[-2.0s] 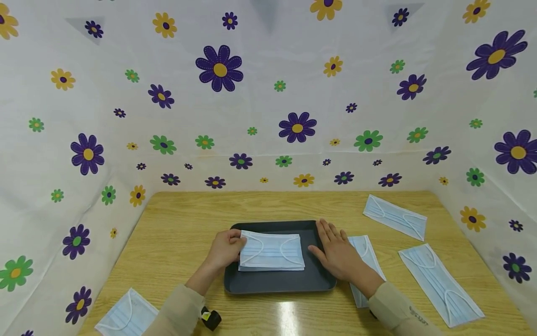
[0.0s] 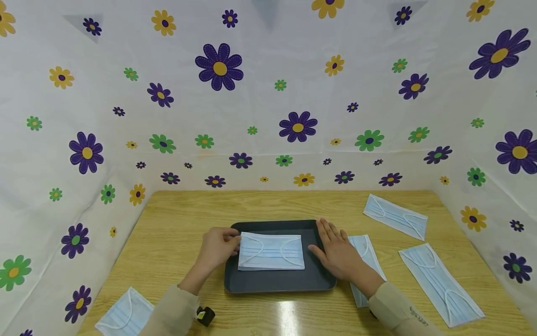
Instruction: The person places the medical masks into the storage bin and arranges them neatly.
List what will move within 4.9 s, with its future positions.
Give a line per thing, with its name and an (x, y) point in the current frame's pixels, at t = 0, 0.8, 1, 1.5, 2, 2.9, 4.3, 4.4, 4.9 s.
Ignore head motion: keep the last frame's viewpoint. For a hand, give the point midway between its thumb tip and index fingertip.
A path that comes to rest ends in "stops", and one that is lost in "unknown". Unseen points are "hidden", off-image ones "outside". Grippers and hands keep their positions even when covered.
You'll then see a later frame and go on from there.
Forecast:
light blue medical mask: (131, 318) (131, 318) (131, 318) (131, 318) (131, 318) (134, 322) (166, 285) (167, 282) (178, 278)
left hand: (242, 234) (215, 232) (199, 235) (161, 251) (138, 263) (141, 284) (143, 269) (144, 266) (155, 261)

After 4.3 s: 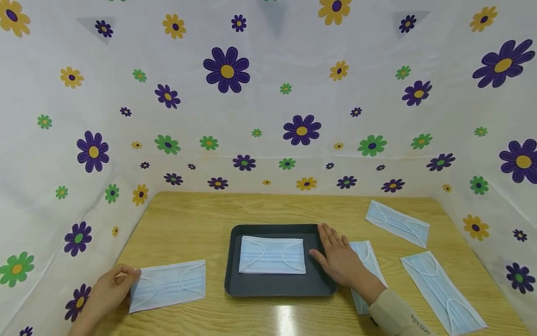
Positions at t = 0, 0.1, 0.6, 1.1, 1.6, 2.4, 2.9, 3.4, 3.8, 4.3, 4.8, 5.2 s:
light blue medical mask: (169, 285) (170, 281) (180, 277) (175, 274) (177, 260) (201, 251) (227, 246) (243, 245) (253, 245) (264, 245) (269, 246) (272, 251)
left hand: (145, 269) (146, 266) (157, 261) (157, 258) (154, 247) (180, 238) (206, 231) (224, 228) (234, 228) (245, 227) (251, 228) (255, 233)

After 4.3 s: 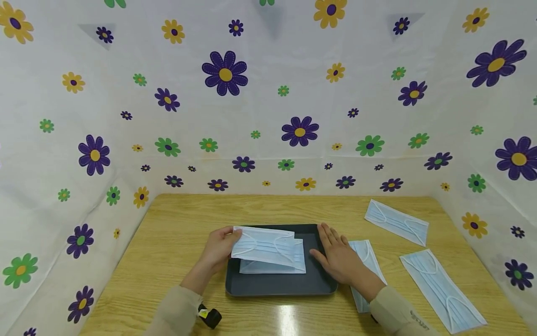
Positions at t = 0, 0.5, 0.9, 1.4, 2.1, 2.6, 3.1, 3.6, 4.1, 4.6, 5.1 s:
light blue medical mask: (263, 245) (268, 246) (272, 251) stops
left hand: (245, 228) (250, 229) (255, 233) (255, 235) (250, 235) (247, 233) (242, 234) (239, 228) (240, 232) (242, 239) (243, 239)

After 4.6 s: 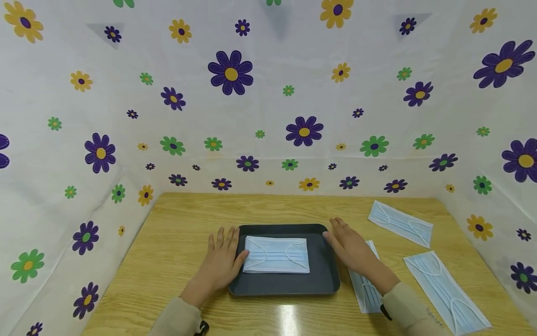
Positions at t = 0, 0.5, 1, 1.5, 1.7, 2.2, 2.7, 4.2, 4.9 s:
right hand: (329, 224) (371, 216) (414, 219) (432, 229) (435, 232) (428, 234) (429, 236) (423, 225) (420, 222)

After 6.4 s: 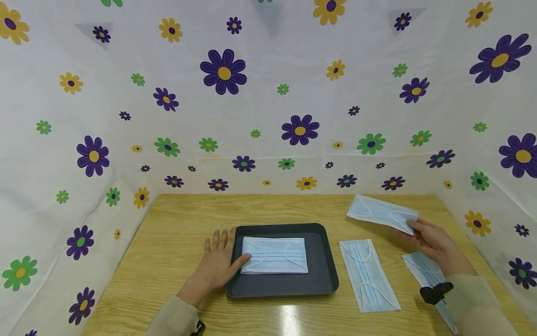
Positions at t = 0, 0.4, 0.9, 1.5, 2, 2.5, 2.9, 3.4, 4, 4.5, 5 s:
light blue medical mask: hidden (369, 211) (344, 217) (309, 235) (288, 241) (278, 245) (276, 246) (276, 248) stops

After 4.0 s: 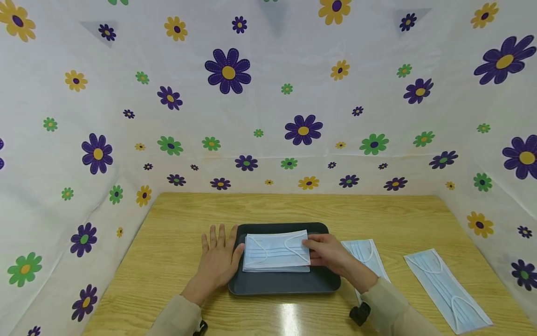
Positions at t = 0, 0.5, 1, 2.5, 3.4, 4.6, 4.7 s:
right hand: (303, 238) (309, 239) (312, 241) (365, 245) (373, 259) stops

